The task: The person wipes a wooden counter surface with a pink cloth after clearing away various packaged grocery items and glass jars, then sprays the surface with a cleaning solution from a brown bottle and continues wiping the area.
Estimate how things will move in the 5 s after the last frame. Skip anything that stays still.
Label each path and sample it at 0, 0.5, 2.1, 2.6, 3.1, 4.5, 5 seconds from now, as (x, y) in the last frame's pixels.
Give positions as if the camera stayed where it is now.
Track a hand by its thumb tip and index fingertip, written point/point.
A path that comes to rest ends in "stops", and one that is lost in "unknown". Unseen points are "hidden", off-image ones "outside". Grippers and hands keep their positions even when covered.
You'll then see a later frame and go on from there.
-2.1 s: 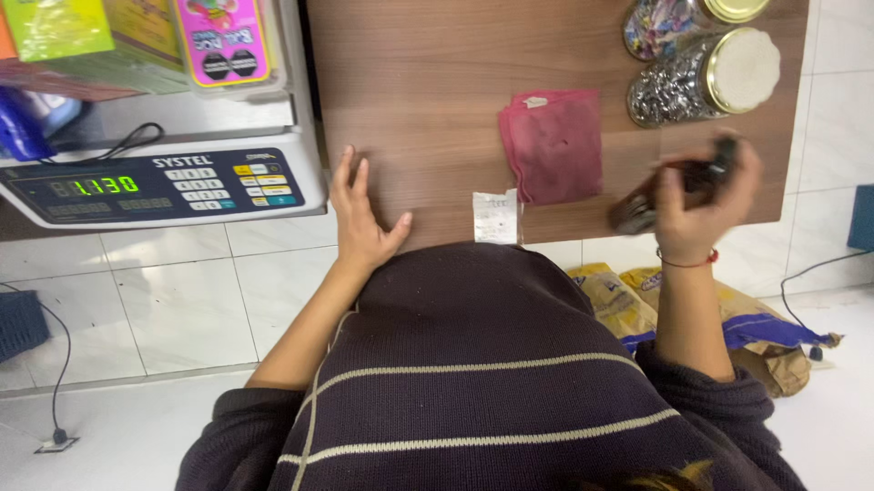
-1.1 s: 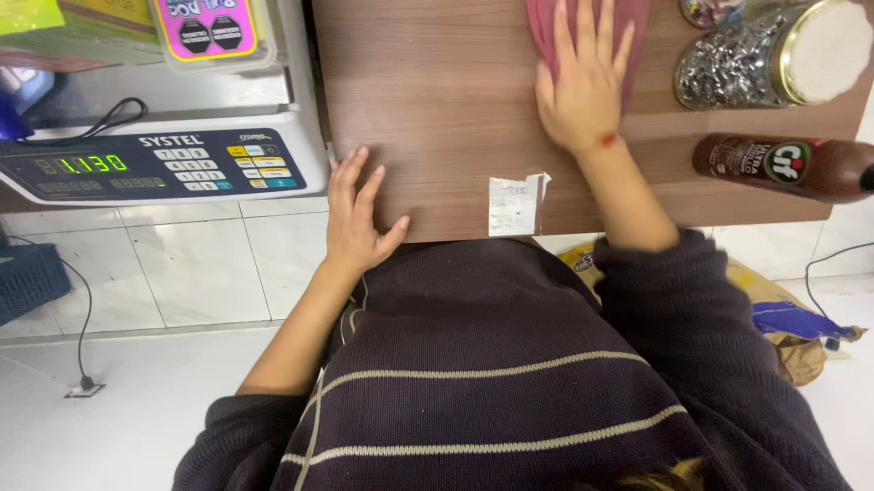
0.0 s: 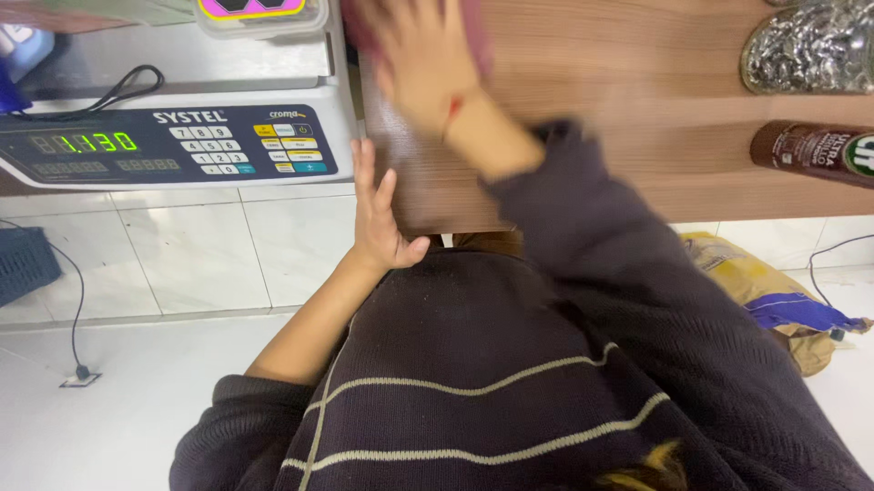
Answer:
pink cloth: (417, 30) (512, 180) hidden hidden outside hidden hidden
left hand: (426, 244)/(392, 173) (433, 244)/(394, 172) (456, 218)/(418, 150) (471, 219)/(440, 153) (473, 200)/(427, 130) (471, 205)/(452, 131) (470, 190)/(460, 137)
right hand: (365, 88)/(350, 27) (490, 227)/(483, 173) unknown

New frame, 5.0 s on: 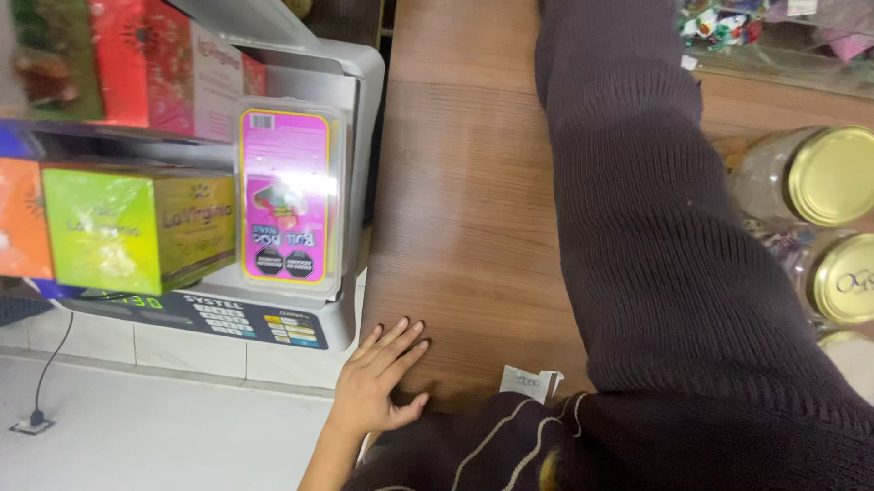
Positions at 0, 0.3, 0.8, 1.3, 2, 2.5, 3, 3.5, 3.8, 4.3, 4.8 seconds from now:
pink cloth: hidden hidden (517, 251) (392, 352) (612, 362) (401, 322) (421, 343) stops
clear candy tub with pink label: (288, 199) (288, 199) (288, 199) (288, 199) (288, 199) (288, 199) (263, 196) (481, 189) (515, 144) (591, 1) (617, 37)
left hand: (428, 393)/(428, 345) (423, 397)/(424, 352) (404, 422)/(392, 372) (354, 434)/(331, 378) (394, 422)/(380, 372) (361, 386)/(333, 366) (308, 320)/(256, 302) (469, 268)/(477, 257) (493, 210)/(488, 195) outside (668, 196)/(693, 172)

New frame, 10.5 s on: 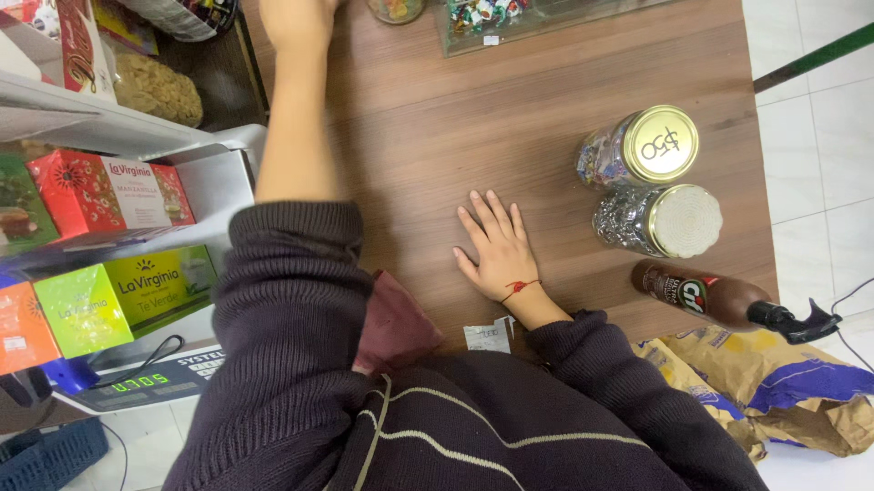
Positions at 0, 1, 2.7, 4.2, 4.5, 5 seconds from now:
clear candy tub with pink label: hidden (406, 247) (406, 247) (356, 51) (352, 63) (344, 49)
candy jar with gold lid marked $50: (635, 149) (635, 149) hidden (410, 47) stops
white-lidded jar of silver candies: (657, 221) (657, 221) (657, 221) (657, 221) (657, 221) (704, 223)
left hand: (346, 11)/outside (485, 196)/(459, 145) unknown

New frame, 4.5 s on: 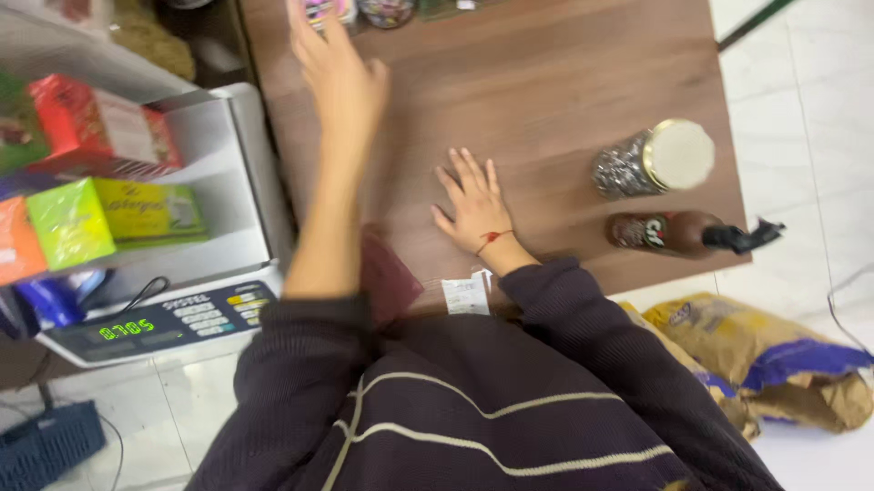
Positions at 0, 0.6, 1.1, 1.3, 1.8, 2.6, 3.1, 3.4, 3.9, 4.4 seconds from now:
white-lidded jar of silver candies: (651, 160) (678, 158) (327, 6) hidden hidden hidden hidden hidden hidden outside
lime green tea box: (116, 218) (116, 218) (116, 218) (116, 218) (116, 218) (116, 218) (185, 153) (284, 60) (277, 41) (215, 89)
left hand: (381, 75)/(350, 20) (637, 198)/(650, 116) (362, 10)/outside outside (416, 18)/outside (397, 303)/(384, 277) (391, 307)/(377, 282) stops
right hand: (432, 210)/(437, 169) (431, 210)/(433, 169) (431, 211)/(435, 171) (433, 213)/(435, 173) (437, 210)/(438, 171) (167, 264)/(106, 185) (220, 187)/(149, 114) (298, 75)/(272, 12) (278, 47)/outside (104, 270)/(39, 214)

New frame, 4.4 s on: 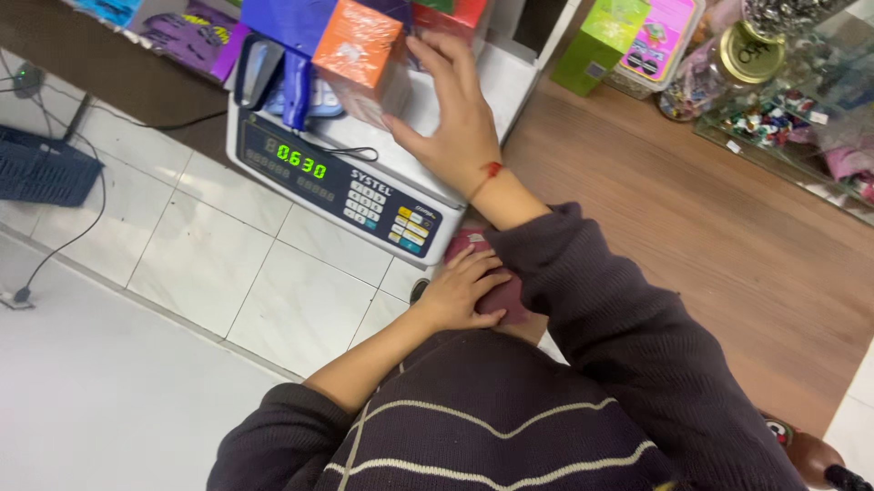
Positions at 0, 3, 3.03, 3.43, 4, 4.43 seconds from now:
dark green tea box: hidden (686, 105) (689, 106) (636, 100) (622, 101) (622, 101)

